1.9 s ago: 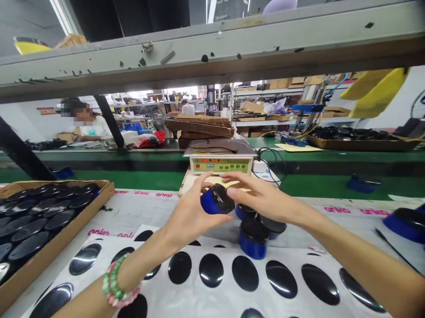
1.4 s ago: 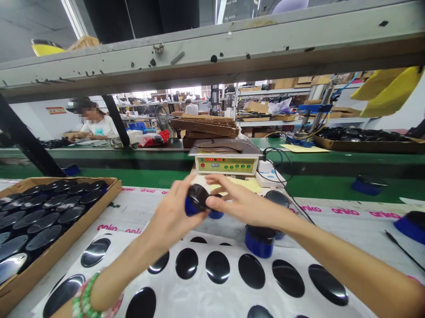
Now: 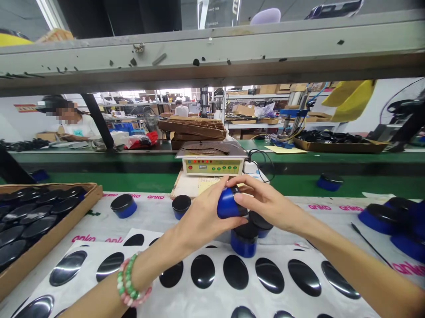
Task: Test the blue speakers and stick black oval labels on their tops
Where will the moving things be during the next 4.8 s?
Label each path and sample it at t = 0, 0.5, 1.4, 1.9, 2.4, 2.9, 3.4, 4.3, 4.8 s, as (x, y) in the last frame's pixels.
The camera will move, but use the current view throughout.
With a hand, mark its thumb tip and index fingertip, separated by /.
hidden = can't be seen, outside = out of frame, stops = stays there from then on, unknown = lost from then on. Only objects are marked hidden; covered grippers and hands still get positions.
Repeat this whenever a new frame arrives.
blue speaker with black top: (231, 203) (145, 210) (136, 216) stops
blue speaker with black top: (244, 239) (243, 237) (247, 203) stops
blue speaker with black top: (261, 224) (256, 220) (268, 205) stops
blue speaker with black top: (329, 182) (329, 182) (298, 167) (291, 164) (243, 214) (237, 232) (245, 233) (244, 259) (265, 228)
black test cable: (371, 246) (371, 246) (371, 246) (371, 246) (347, 249) (316, 254) (292, 224) (281, 230) (302, 248)
left hand: (244, 219)/(235, 176) (157, 213)/(153, 193) unknown
right hand: (234, 196)/(226, 188) (234, 236)/(234, 211) (293, 176)/(297, 170) (283, 165)/(285, 158) unknown

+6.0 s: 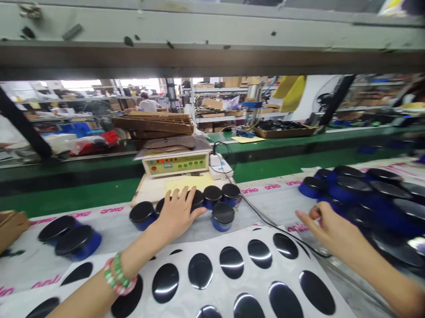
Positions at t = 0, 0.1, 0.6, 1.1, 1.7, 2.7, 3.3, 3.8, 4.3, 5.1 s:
blue speaker with black top: hidden hidden (391, 248) (266, 233) (208, 240) (207, 241) (211, 244) (221, 255) (208, 270) (194, 226)
black test cable: (279, 229) (283, 230) (303, 237) (310, 241) (244, 224) (244, 223) (245, 219) (251, 228) (258, 228) (233, 189)
left hand: (203, 207)/(196, 188) (216, 206)/(209, 186) outside/(386, 232) (274, 210)/(269, 204) (199, 223)/(217, 210) (196, 227)/(209, 203) (232, 276)/(211, 207) (214, 273)/(246, 287) (212, 286)/(216, 240) (201, 240)/(201, 210)
right hand: (297, 210)/(317, 218) (308, 224)/(328, 235) outside (340, 275)/(322, 254) (244, 260)/(231, 244) (245, 255)/(232, 256) (236, 249)/(227, 258) (237, 262)/(221, 262) (231, 282)/(226, 290) (221, 218)/(228, 211)

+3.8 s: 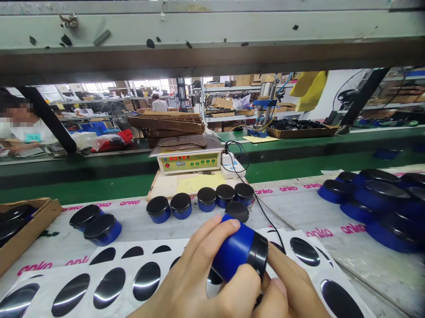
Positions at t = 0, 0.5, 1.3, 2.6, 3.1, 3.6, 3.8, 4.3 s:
blue speaker with black top: (225, 195) (225, 195) (225, 195) (236, 188) (230, 192) (227, 193) (226, 194) (223, 195)
blue speaker with black top: (244, 194) (244, 194) (244, 194) (244, 194) (254, 186) (234, 204) (208, 217) hidden
blue speaker with black top: (237, 212) (237, 212) (236, 210) (244, 222) stops
blue speaker with black top: (240, 251) (226, 265) (207, 222) stops
black test cable: (272, 226) (278, 228) (249, 188) (292, 243) (289, 239) (272, 252) (233, 204) (270, 239)
left hand: (236, 265)/(270, 283) (230, 279)/(235, 236) (216, 236)/(216, 207) (243, 203)/(236, 176) (245, 206)/(242, 179) (239, 223)/(233, 184) (207, 232)/(206, 196) unknown
right hand: (257, 258)/(241, 258) (251, 278)/(244, 286) (236, 216)/(243, 209) (239, 183)/(241, 183) (256, 187)/(262, 182) (238, 188)/(259, 196) (211, 205)/(226, 204) (217, 210)/(223, 207)

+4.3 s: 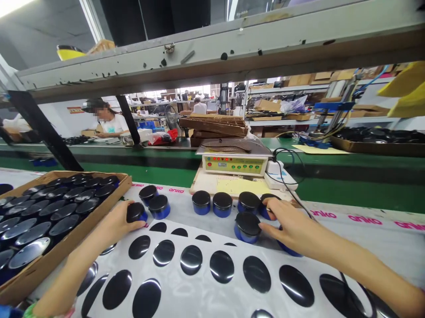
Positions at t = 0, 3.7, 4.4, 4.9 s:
blue speaker with black top: (201, 202) (201, 202) (232, 227) (238, 229)
blue speaker with black top: (222, 204) (222, 204) (222, 204) (244, 206)
blue speaker with black top: (268, 206) (288, 212) (277, 204) (287, 214)
black test cable: (342, 274) hidden (351, 236) (351, 236)

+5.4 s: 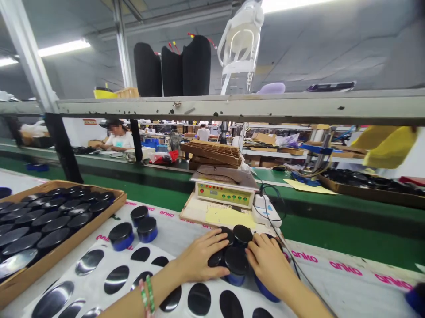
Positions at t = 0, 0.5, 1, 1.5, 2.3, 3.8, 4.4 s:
blue speaker with black top: (226, 236) (227, 238) (225, 234) (224, 236) (216, 227) hidden (169, 217)
blue speaker with black top: (242, 236) (242, 236) (242, 236) (242, 236) (247, 238) hidden (215, 228)
blue speaker with black top: (271, 243) (274, 246) (266, 244) (266, 244) (261, 242) hidden (262, 242)
blue speaker with black top: (267, 284) (267, 284) (268, 270) (259, 266) stops
left hand: (229, 278)/(232, 243) (226, 269)/(234, 243) (224, 256)/(232, 240) (229, 241)/(234, 230) (247, 245)/(252, 230) (233, 226)/(233, 218) (174, 217)/(174, 208)
right hand: (252, 247)/(251, 255) (254, 248)/(251, 253) (262, 260)/(259, 250) unknown

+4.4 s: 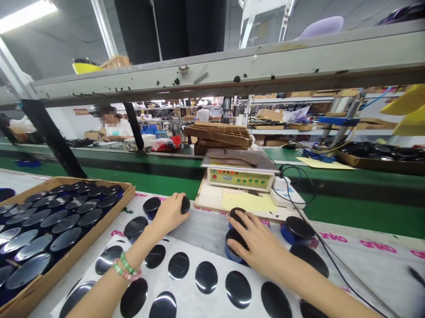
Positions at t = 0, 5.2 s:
left hand: (190, 206)/(187, 197) (239, 233)/(238, 218)

